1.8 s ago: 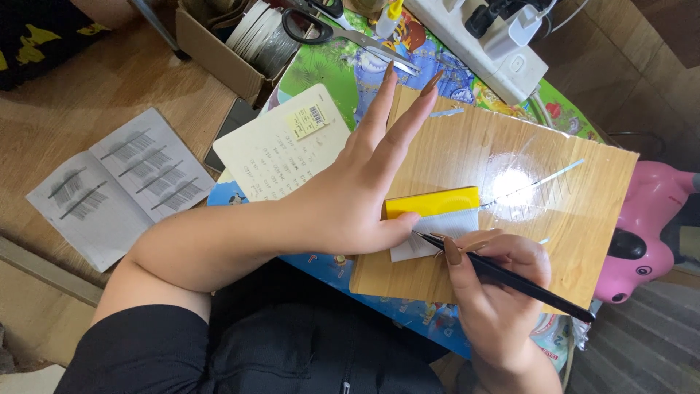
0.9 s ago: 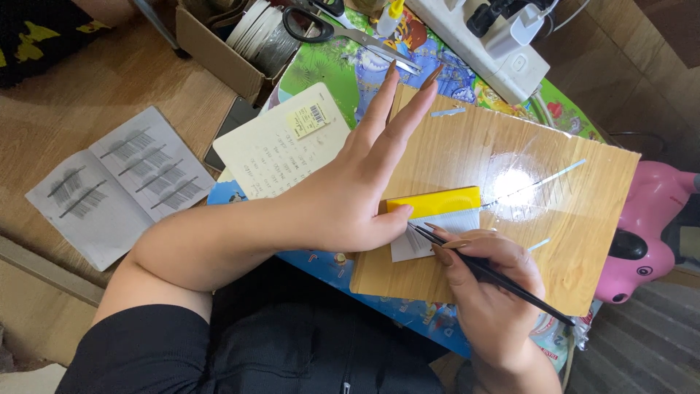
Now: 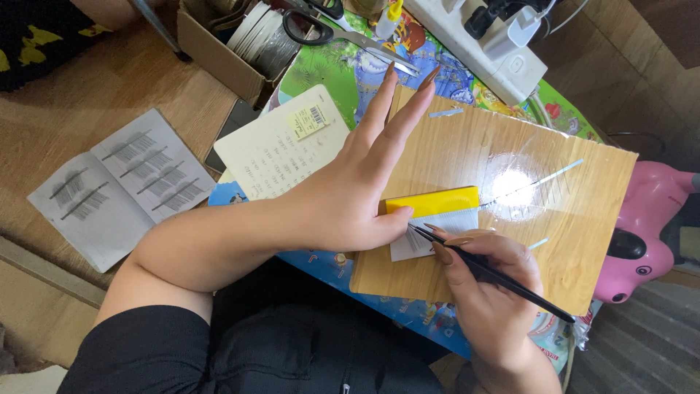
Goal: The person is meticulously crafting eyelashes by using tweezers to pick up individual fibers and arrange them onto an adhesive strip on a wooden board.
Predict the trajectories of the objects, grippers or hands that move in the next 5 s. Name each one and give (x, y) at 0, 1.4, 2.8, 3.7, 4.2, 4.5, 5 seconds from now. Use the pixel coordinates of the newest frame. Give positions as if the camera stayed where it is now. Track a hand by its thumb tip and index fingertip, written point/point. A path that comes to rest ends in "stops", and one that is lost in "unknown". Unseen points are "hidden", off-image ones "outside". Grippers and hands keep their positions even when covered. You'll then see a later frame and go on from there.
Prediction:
black tweezers: (492, 274) (622, 280) (532, 292) (488, 305) (486, 305) (484, 304) (490, 308)
right hand: (441, 255)/(464, 251) (562, 227)/(623, 239) (480, 261)/(517, 265) (448, 276)/(455, 276) (445, 275)/(454, 275) (444, 274)/(453, 273) (445, 272)/(460, 273)

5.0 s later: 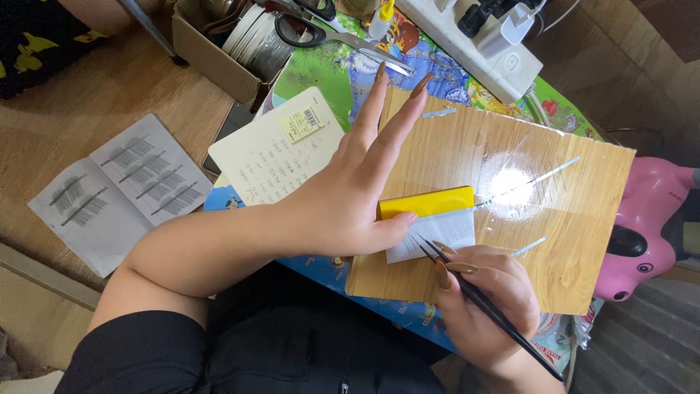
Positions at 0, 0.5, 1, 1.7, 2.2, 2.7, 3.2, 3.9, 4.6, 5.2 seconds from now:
black tweezers: (489, 309) (585, 280) (572, 267) (578, 265) (551, 282) (513, 258) (511, 257) (509, 257) (510, 260) (603, 264)
left hand: (412, 215)/(423, 95) (411, 213)/(416, 92) (409, 211)/(416, 92) (409, 210)/(416, 91) (414, 202)/(416, 92) (415, 200)/(417, 92) (415, 199)/(419, 93) (411, 209)/(420, 94) (418, 220)/(422, 99) (413, 214)/(419, 94)
right hand: (443, 272)/(459, 273) (531, 233)/(579, 237) (531, 224)/(573, 225) (532, 221)/(576, 222) (491, 260)/(535, 251) (461, 250)/(501, 237) (459, 248)/(500, 236) (457, 250)/(498, 237) (459, 252)/(503, 237) (549, 220)/(616, 230)

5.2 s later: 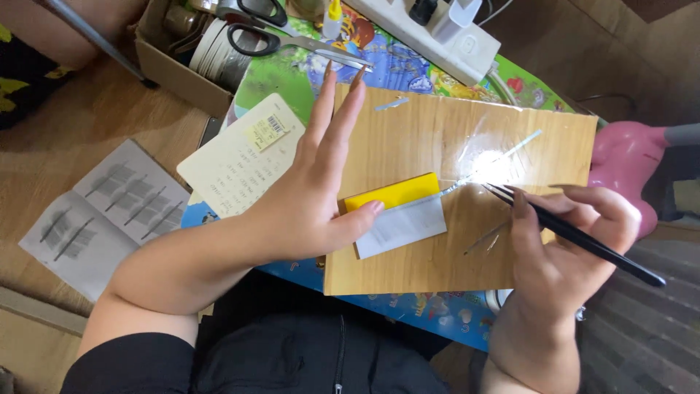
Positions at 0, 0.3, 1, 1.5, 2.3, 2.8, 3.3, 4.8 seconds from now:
black tweezers: (573, 234) (566, 227) (543, 270) (481, 262) stops
left hand: (380, 207)/(361, 88) (377, 206)/(362, 89) (374, 188)/(362, 89) (376, 185)/(363, 88) (377, 186)/(365, 90) (384, 199)/(368, 91) (380, 190)/(366, 90) (378, 198)/(367, 92)
right hand: (518, 197)/(581, 199) (512, 192)/(568, 191) (474, 231)/(528, 239) (427, 241)/(462, 239) stops

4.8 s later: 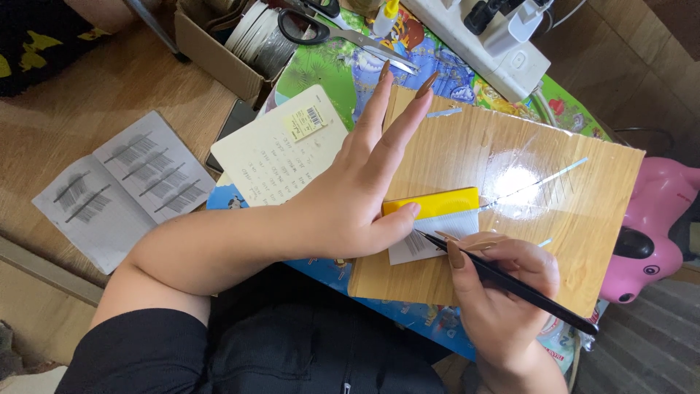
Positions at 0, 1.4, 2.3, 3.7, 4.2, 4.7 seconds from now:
black tweezers: (506, 280) (623, 336) outside hidden hidden outside
left hand: (413, 205)/(427, 97) (425, 218)/(424, 80) outside (278, 244)/(236, 215) (276, 246)/(240, 217) outside/(352, 392)
right hand: (452, 253)/(488, 255) (553, 278)/(607, 297) outside unknown

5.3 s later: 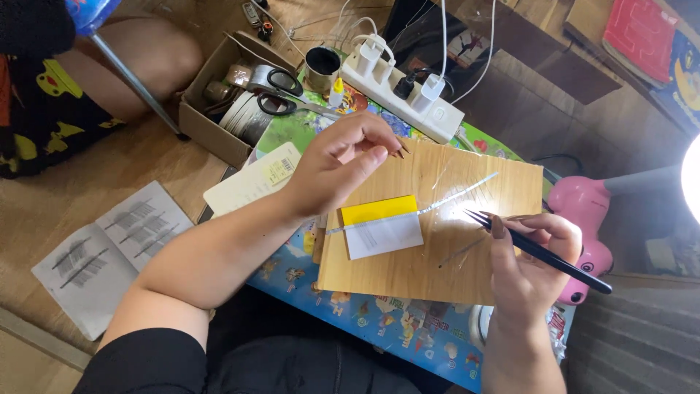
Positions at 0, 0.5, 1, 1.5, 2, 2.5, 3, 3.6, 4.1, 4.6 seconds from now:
black tweezers: (538, 252) (534, 251) (533, 252) (533, 252) (531, 253) (531, 254) (524, 235) (520, 236) (535, 264) (491, 268)
left hand: (383, 150)/(396, 151) (375, 139)/(389, 145) (375, 139)/(389, 145) (376, 142)/(390, 148) (376, 144)/(391, 149) (374, 144)/(390, 151) (375, 146)/(390, 151) (376, 146)/(390, 152) (375, 149)/(389, 154) (372, 148)/(384, 135)
right hand: (495, 224)/(531, 221) (490, 223)/(525, 222) (489, 224)/(524, 222) (488, 222)/(525, 223) (486, 223)/(523, 223) (486, 224)/(522, 224) (485, 216)/(509, 211) (480, 214)/(500, 213) (486, 237)/(513, 235) (453, 245)/(481, 248)

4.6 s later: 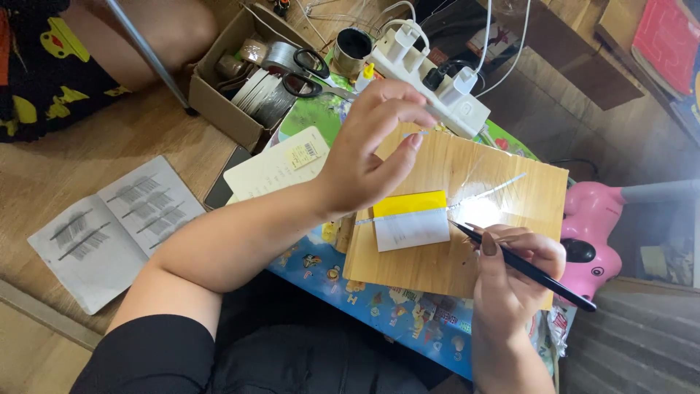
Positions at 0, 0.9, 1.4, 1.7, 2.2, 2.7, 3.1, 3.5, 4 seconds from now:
black tweezers: (522, 265) (512, 262) (508, 261) (503, 258) stops
left hand: (420, 136)/(433, 124) (432, 167)/(444, 121) stops
right hand: (483, 239)/(513, 245) (468, 242)/(491, 243) (465, 243)/(490, 242) (463, 241)/(486, 240) stops

